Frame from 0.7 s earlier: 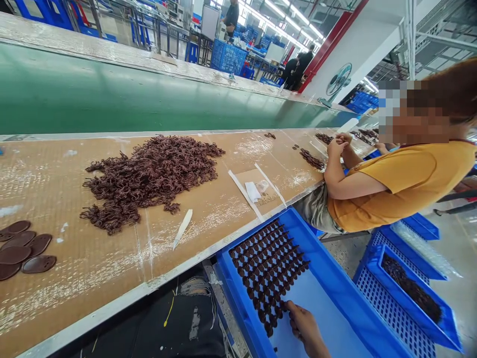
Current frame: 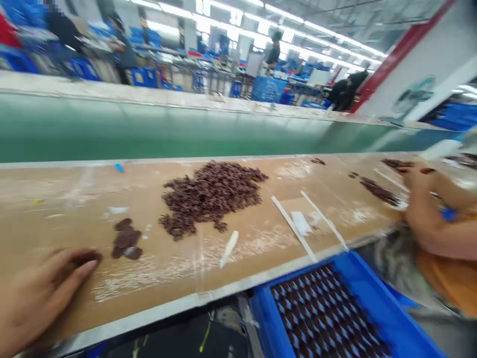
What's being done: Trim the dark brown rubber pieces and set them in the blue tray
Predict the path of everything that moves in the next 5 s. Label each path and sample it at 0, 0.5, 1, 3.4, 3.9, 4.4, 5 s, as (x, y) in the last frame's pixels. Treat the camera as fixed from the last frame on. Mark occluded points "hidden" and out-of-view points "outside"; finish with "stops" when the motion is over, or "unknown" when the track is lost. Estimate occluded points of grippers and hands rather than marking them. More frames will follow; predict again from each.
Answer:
dark brown oval rubber piece: hidden (27, 316) (122, 289) hidden (143, 275) stops
small curly brown rubber piece: hidden (194, 232) (196, 239) (317, 214) stops

